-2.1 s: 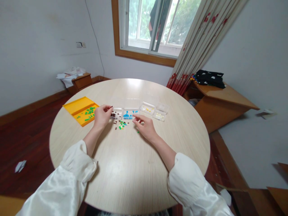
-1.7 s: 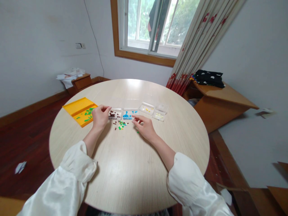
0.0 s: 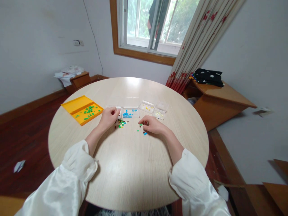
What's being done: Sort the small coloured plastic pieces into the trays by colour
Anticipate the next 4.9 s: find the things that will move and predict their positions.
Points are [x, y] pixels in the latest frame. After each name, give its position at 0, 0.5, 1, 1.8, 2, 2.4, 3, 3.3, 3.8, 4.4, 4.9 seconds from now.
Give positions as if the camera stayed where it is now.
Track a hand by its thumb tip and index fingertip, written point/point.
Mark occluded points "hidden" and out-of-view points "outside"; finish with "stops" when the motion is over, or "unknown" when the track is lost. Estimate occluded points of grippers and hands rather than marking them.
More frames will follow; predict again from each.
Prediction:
small blue plastic brick: [145, 133] [145, 133] [145, 133] [145, 133] [145, 133] [145, 133] [145, 133] [145, 133] [142, 131] [137, 129] [138, 129]
left hand: [119, 110]/[114, 117] [122, 112]/[116, 118] [123, 113]/[117, 119] [124, 114]/[120, 120] [130, 117]/[127, 121] [136, 121]/[134, 124] [133, 118]/[131, 120] [132, 117]/[127, 119] [133, 120]/[132, 121] [136, 127]/[137, 130] [137, 129]/[138, 130]
right hand: [145, 127]/[138, 125] [140, 126]/[139, 127] [145, 122]/[143, 122] [143, 123]/[140, 124] [140, 120]/[138, 120] [134, 121]/[133, 122] [136, 120]/[132, 117] [137, 124]/[136, 122] [143, 136]/[142, 133] [141, 128]/[139, 128] [141, 126]/[139, 126]

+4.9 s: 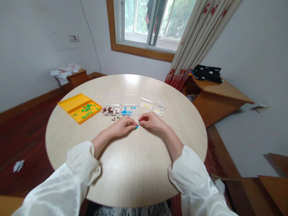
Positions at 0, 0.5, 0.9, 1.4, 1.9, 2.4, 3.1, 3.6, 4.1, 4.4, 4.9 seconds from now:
left hand: [136, 126]/[138, 128] [132, 122]/[133, 124] [133, 123]/[134, 126] [131, 121]/[131, 123] [129, 121]/[131, 123] [128, 122]/[130, 123] [130, 123]/[129, 124] [131, 123]/[130, 124] [133, 123]/[134, 124] [134, 123]/[136, 124] [134, 124]/[137, 125]

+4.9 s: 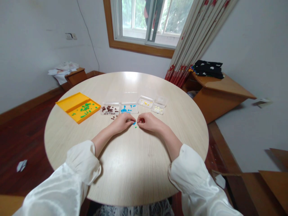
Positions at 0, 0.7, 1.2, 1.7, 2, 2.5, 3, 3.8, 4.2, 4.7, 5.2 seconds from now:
small blue plastic brick: [134, 123] [135, 124] [134, 125] [135, 123] [135, 124] [134, 123] [133, 123] [124, 107] hidden hidden hidden
left hand: [134, 122]/[136, 123] [133, 122]/[137, 124] [134, 122]/[137, 124] [136, 126]/[135, 124] [136, 125]/[135, 125] [134, 122]/[135, 123] [133, 122]/[134, 124] [123, 106]/[124, 107] [130, 108]/[128, 108] [113, 103]/[115, 101] [132, 114]/[134, 111]
right hand: [140, 124]/[138, 125] [137, 122]/[134, 124] [136, 124]/[135, 125] [137, 123]/[137, 123] [138, 124]/[136, 125] [137, 122]/[136, 123] [138, 119]/[136, 120] [136, 118]/[135, 119] [137, 113]/[135, 114] stops

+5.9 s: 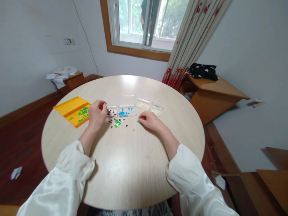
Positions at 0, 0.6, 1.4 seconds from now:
left hand: [105, 105]/[108, 105] [104, 106]/[104, 109] [122, 110]/[125, 114]
right hand: [139, 120]/[138, 120] [139, 122]/[136, 123] [137, 114]/[136, 114]

